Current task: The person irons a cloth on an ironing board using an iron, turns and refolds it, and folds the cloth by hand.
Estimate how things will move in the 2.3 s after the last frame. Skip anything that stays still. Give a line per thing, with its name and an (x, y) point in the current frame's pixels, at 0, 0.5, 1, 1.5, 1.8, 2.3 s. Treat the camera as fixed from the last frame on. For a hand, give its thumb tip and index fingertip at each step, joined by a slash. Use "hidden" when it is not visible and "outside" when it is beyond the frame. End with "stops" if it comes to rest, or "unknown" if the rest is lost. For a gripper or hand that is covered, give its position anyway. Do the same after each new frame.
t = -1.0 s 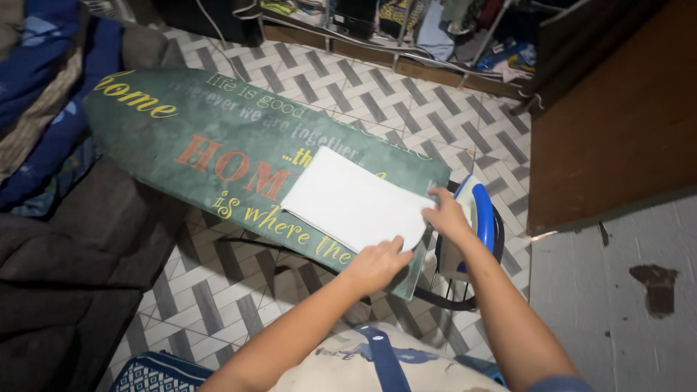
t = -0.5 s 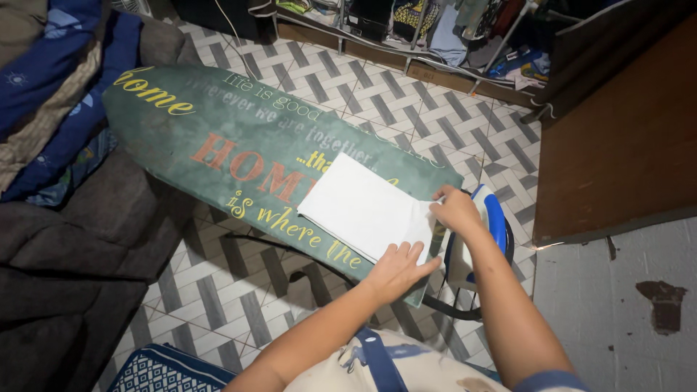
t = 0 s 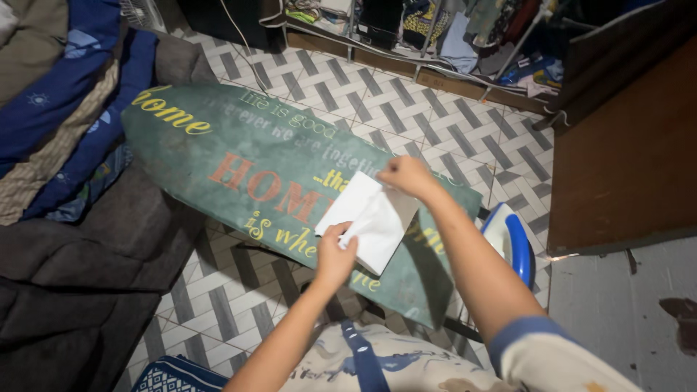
left hand: (356, 237)/(353, 221) (325, 222)/(325, 215) (336, 215)/(329, 208) (355, 221)/(355, 190) (346, 216)/(344, 185) (371, 274)/(390, 232)
right hand: (381, 178)/(392, 179) (378, 175)/(381, 173) (383, 188)/(389, 183) (352, 251)/(365, 217) (402, 213)/(415, 196) (420, 236)/(431, 218)

